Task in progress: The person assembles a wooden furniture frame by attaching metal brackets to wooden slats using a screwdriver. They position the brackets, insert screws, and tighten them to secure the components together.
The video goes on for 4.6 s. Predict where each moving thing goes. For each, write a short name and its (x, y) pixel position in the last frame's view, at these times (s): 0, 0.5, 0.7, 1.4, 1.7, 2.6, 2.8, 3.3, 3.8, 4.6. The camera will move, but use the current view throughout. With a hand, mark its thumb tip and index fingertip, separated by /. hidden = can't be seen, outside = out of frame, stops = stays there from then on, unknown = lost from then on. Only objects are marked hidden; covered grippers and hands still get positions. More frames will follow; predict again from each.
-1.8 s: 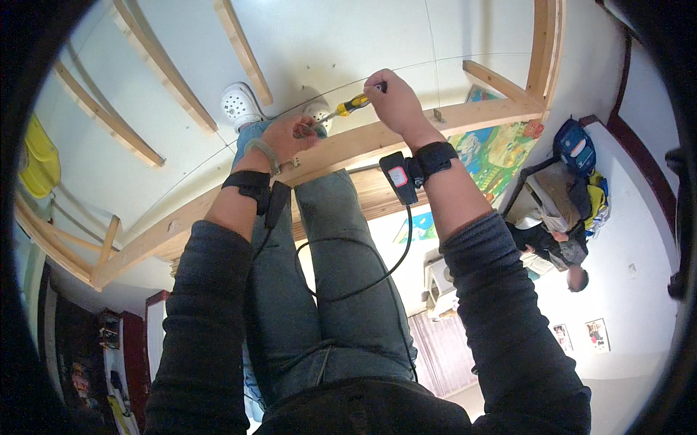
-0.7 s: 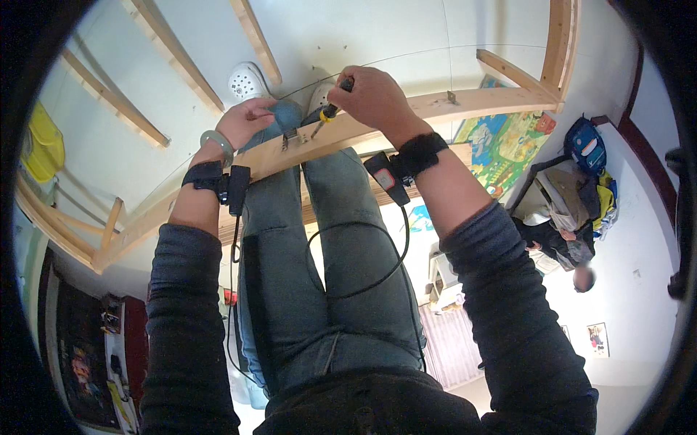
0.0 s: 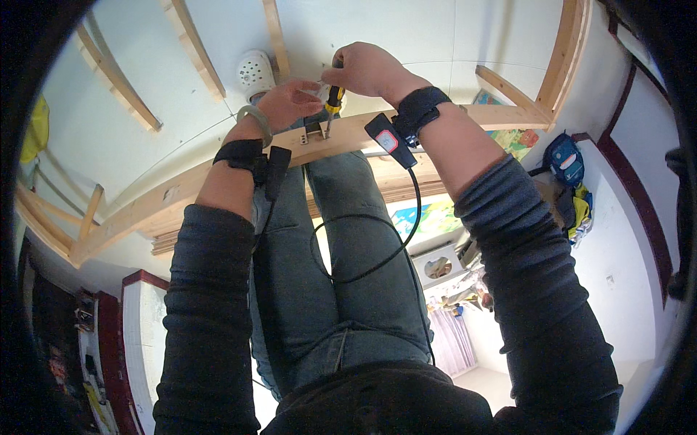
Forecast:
yellow and black screwdriver: (333, 100) (335, 96) (334, 96) (337, 95) (334, 87) (325, 97) (331, 94) (329, 98) (326, 99) (314, 96)
left hand: (318, 106)/(319, 91) (337, 116)/(332, 109) (335, 116)/(331, 105) (335, 109)/(338, 96) (337, 97)/(335, 90) (339, 103)/(331, 90) (337, 105)/(338, 93) (346, 102)/(331, 93) (331, 108)/(336, 89) (331, 108)/(322, 101)
right hand: (328, 75)/(345, 73) (324, 75)/(343, 70) (320, 73)/(341, 70) (324, 76)/(352, 72) (338, 90)/(339, 76) (320, 80)/(332, 78) (329, 78)/(336, 72) (326, 83)/(334, 77) (321, 90)/(319, 84) (314, 94)/(304, 93)

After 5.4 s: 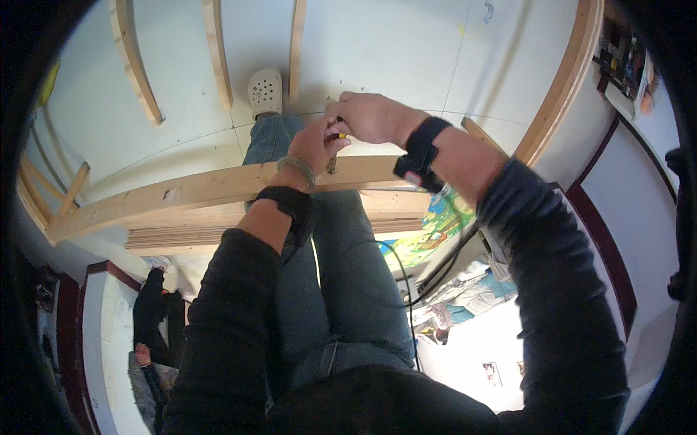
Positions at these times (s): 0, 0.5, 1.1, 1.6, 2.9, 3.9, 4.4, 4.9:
yellow and black screwdriver: (340, 135) (340, 135) (328, 134) (343, 131) (337, 125) (349, 119) (379, 121) (415, 139)
metal U-shaped bracket: (329, 165) (329, 165) (329, 165) (329, 165) (329, 165) (327, 160) (333, 145) (321, 150)
left hand: (346, 141)/(338, 124) (341, 147)/(341, 134) (341, 139)/(336, 122) (354, 144)/(349, 131) (344, 146)/(334, 128) (336, 167)/(332, 153) (329, 167)/(328, 165) (321, 159)/(321, 154)
right hand: (337, 127)/(338, 121) (346, 124)/(344, 120) (315, 117)/(328, 113) (343, 118)/(351, 113) (330, 119)/(343, 103) (335, 123)/(338, 127) (374, 109)/(373, 113) (410, 129)/(410, 132)

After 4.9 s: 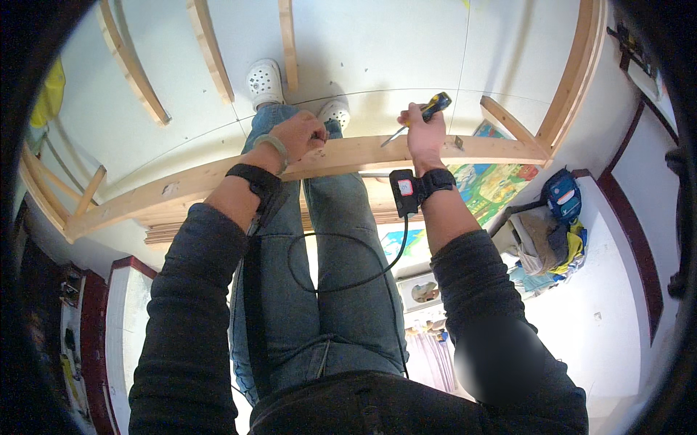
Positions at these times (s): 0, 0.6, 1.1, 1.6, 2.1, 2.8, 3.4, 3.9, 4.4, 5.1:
yellow and black screwdriver: (419, 115) (431, 126) (429, 140) (413, 156) (415, 151) (452, 198) (491, 123) (475, 121) (464, 118) (470, 123)
metal U-shaped bracket: (319, 135) (307, 117) (325, 75) stops
left hand: (317, 143)/(317, 138) (312, 125)/(312, 110) (264, 163)/(253, 149) (258, 181)/(226, 156) (265, 179)/(230, 153) (258, 170)/(224, 149) (279, 160)/(260, 162) (359, 139)/(318, 147) (369, 141)/(322, 148) (369, 145)/(318, 151)
right hand: (411, 105)/(413, 109) (424, 115)/(425, 121) (439, 126)/(428, 130) (427, 132)/(410, 146) (427, 129)/(412, 140) (469, 185)/(469, 185) (498, 114)/(506, 109) (477, 109)/(486, 97) (463, 107)/(470, 92) (469, 112)/(481, 109)

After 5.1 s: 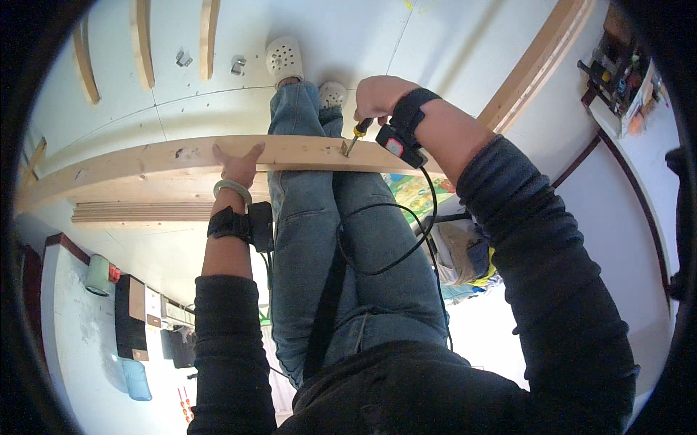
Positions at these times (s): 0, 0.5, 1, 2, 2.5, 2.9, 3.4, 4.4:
yellow and black screwdriver: (360, 128) (356, 128) (359, 125) (347, 125) (349, 119) (349, 118) (343, 107) (342, 113)
left hand: (259, 143)/(213, 145) (269, 152)/(239, 146) (358, 135)/(360, 122) (360, 132)/(353, 122) (356, 127)/(350, 114) (358, 127)/(351, 111) (358, 120)/(345, 105) (360, 115)/(343, 101)
right hand: (361, 117)/(377, 114) (360, 125)/(358, 114) (352, 119)/(359, 109) (350, 119)/(344, 109) (355, 109)/(361, 108) (348, 110)/(352, 106) (352, 114)/(366, 113) (342, 101)/(349, 94)

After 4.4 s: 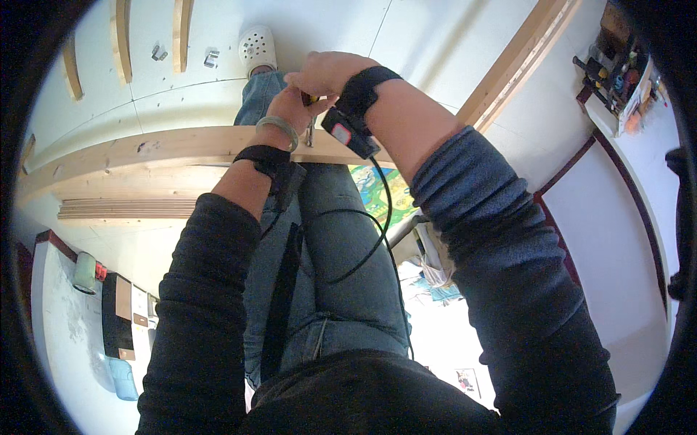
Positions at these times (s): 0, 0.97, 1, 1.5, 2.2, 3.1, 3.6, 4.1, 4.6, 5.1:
yellow and black screwdriver: (310, 101) (304, 106) (303, 107) (309, 103) (308, 107) (372, 44) stops
left hand: (327, 101)/(311, 87) (322, 112)/(316, 99) (321, 113)/(316, 100) (319, 111)/(320, 94) (325, 112)/(314, 103) (309, 143)/(300, 121) (309, 142)/(308, 133) (314, 139)/(302, 129) (207, 81)/(202, 79) (183, 87)/(177, 83)
right hand: (302, 84)/(313, 78) (304, 89)/(312, 82) (304, 90)/(311, 83) (303, 89)/(317, 85) (307, 91)/(313, 88) (334, 127)/(342, 133) (346, 130)/(349, 135) (373, 137)/(373, 142) (344, 78)/(350, 77) (373, 44)/(377, 41)

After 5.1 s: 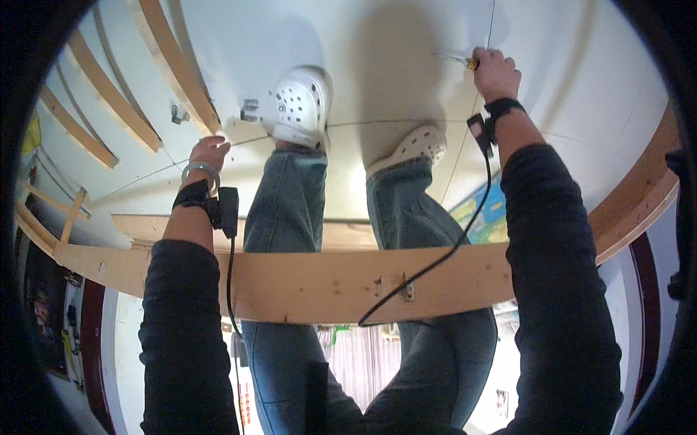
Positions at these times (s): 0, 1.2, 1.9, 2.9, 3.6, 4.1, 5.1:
yellow and black screwdriver: (472, 63) (436, 278) (434, 266) (435, 257) (431, 259) (416, 266) (413, 263)
left hand: (227, 146)/(220, 139) (425, 247)/(430, 217) (421, 239)/(425, 205) (420, 232)/(421, 202) (419, 217)/(423, 196) (418, 202)/(386, 173) (421, 234)/(411, 196)
right hand: (477, 61)/(480, 55) (436, 232)/(452, 219) (435, 222)/(449, 206) (434, 218)/(449, 198) (432, 213)/(436, 188) (400, 215)/(411, 179) (399, 213)/(401, 191)

